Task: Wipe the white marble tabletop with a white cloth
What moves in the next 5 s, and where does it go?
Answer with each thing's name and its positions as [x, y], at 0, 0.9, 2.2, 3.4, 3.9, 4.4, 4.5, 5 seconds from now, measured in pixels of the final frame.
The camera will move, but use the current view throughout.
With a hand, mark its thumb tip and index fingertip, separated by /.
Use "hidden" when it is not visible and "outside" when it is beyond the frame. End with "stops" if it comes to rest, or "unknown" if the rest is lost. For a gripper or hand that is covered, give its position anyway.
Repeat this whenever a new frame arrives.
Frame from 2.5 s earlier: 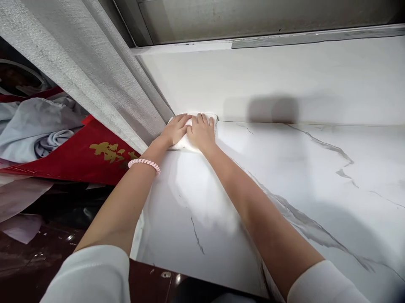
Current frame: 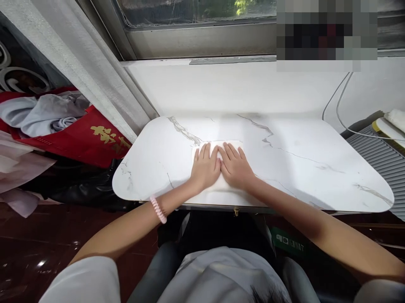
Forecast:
folded white cloth: [219, 166] [242, 131] [295, 190] [303, 126] [340, 160] [322, 187] [311, 183] [282, 137]
left hand: [218, 158]/[217, 146] [239, 119]/[239, 117] [317, 189]/[295, 166] [308, 119]/[306, 114] [345, 152]/[339, 142] [325, 180]/[321, 164] [314, 175]/[312, 161] [284, 130]/[281, 122]
right hand: [222, 160]/[218, 147] [243, 121]/[241, 116] [298, 180]/[295, 165] [311, 120]/[307, 113] [348, 152]/[343, 142] [327, 178]/[324, 164] [317, 174]/[314, 160] [288, 131]/[286, 123]

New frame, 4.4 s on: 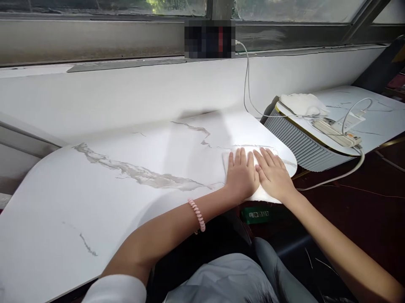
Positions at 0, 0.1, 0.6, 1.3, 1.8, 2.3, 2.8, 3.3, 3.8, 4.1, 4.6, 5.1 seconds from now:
folded white cloth: [256, 173] [249, 172] [218, 136] [213, 136] [211, 190] [179, 156] [170, 136] [158, 179] [143, 190] [124, 161] [84, 161] [57, 208]
left hand: [255, 167]/[251, 152] [247, 165]/[244, 152] [217, 129]/[214, 121] [211, 130]/[207, 122] [209, 183]/[203, 166] [174, 150]/[173, 140] [163, 129]/[166, 122] [151, 173]/[152, 160] [135, 185]/[131, 171] [114, 155]/[113, 145] [74, 154]/[77, 145] [42, 203]/[52, 185]
right hand: [257, 164]/[253, 151] [249, 163]/[246, 150] [220, 129]/[218, 121] [214, 129]/[212, 121] [212, 181]/[208, 164] [178, 148]/[175, 138] [170, 128]/[168, 121] [158, 172]/[155, 158] [141, 187]/[139, 168] [120, 157]/[120, 144] [78, 157]/[83, 142] [42, 211]/[55, 184]

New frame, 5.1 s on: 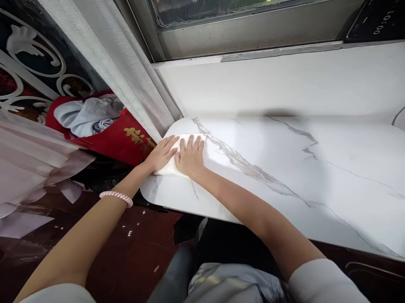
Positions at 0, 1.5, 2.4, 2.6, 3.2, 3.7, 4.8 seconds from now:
folded white cloth: [179, 155] [236, 130] [279, 211] [296, 182] [291, 133] [321, 171] [375, 160]
left hand: [176, 148]/[179, 139] [235, 123]/[233, 115] [284, 204]/[278, 180] [296, 169]/[293, 154] [291, 123]/[286, 115] [326, 163]/[316, 148] [385, 150]/[371, 136]
right hand: [177, 153]/[183, 139] [239, 126]/[239, 116] [285, 213]/[279, 185] [294, 175]/[293, 157] [295, 125]/[292, 116] [327, 166]/[323, 150] [390, 152]/[379, 139]

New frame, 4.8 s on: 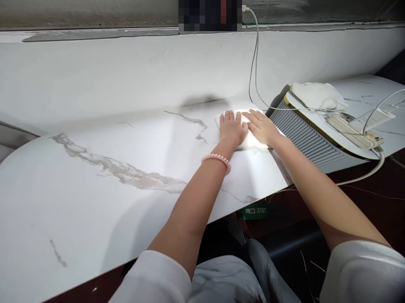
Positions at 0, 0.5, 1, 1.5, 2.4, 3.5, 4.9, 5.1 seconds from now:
folded white cloth: [244, 130] [243, 112] [268, 143] [253, 176] [214, 119] [198, 202] [159, 178] [141, 224]
left hand: [244, 122]/[238, 112] [243, 105]/[238, 98] [268, 137]/[264, 125] [253, 169]/[248, 151] [211, 111]/[209, 105] [195, 196]/[191, 174] [152, 174]/[151, 157] [133, 219]/[134, 193]
right hand: [248, 123]/[243, 114] [245, 106]/[241, 99] [271, 139]/[269, 127] [255, 173]/[251, 153] [215, 114]/[212, 105] [200, 195]/[195, 172] [158, 175]/[157, 154] [140, 218]/[138, 189]

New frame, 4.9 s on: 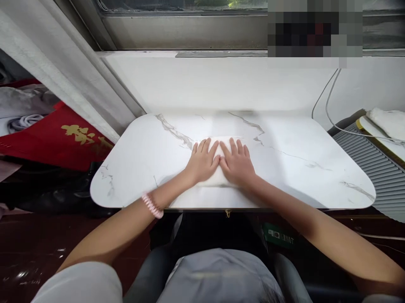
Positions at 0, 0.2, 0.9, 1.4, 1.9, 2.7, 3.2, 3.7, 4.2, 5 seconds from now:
folded white cloth: [219, 161] [205, 188] [187, 131] [179, 122] [153, 129] [145, 188] [169, 142] [181, 124] [192, 149] [215, 143]
left hand: [217, 155]/[217, 143] [203, 181]/[203, 164] [184, 125]/[185, 118] [174, 116]/[178, 110] [146, 123]/[150, 117] [137, 181]/[143, 165] [165, 135]/[167, 127] [178, 116]/[179, 111] [189, 145]/[189, 134] [213, 135]/[213, 127]
right hand: [221, 157]/[221, 142] [206, 183]/[206, 163] [188, 126]/[188, 118] [176, 117]/[181, 110] [147, 125]/[153, 116] [137, 187]/[144, 165] [166, 138]/[169, 127] [180, 118]/[181, 111] [192, 147]/[192, 135] [217, 138]/[216, 127]

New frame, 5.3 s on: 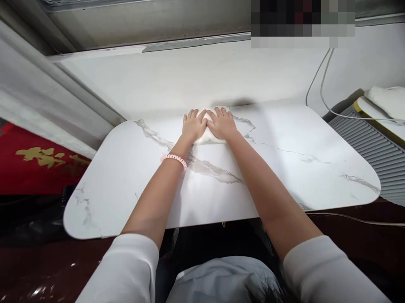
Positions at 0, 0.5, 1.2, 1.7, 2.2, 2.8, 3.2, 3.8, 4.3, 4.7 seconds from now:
folded white cloth: [209, 126] [224, 127] [264, 197] [268, 140] [279, 119] [314, 160] [334, 195] [304, 134] [283, 116] [285, 134]
left hand: [205, 119]/[205, 111] [220, 121]/[220, 112] [265, 188]/[258, 166] [270, 131]/[263, 121] [280, 107]/[273, 102] [317, 153]/[305, 136] [344, 186]/[327, 162] [306, 125]/[298, 115] [284, 106]/[279, 99] [286, 126]/[278, 116]
right hand: [209, 121]/[209, 112] [225, 123]/[224, 113] [268, 193]/[263, 171] [270, 134]/[275, 121] [282, 110]/[282, 102] [320, 156]/[318, 141] [346, 190]/[342, 168] [308, 126]/[309, 116] [285, 108]/[286, 99] [287, 127]/[289, 117]

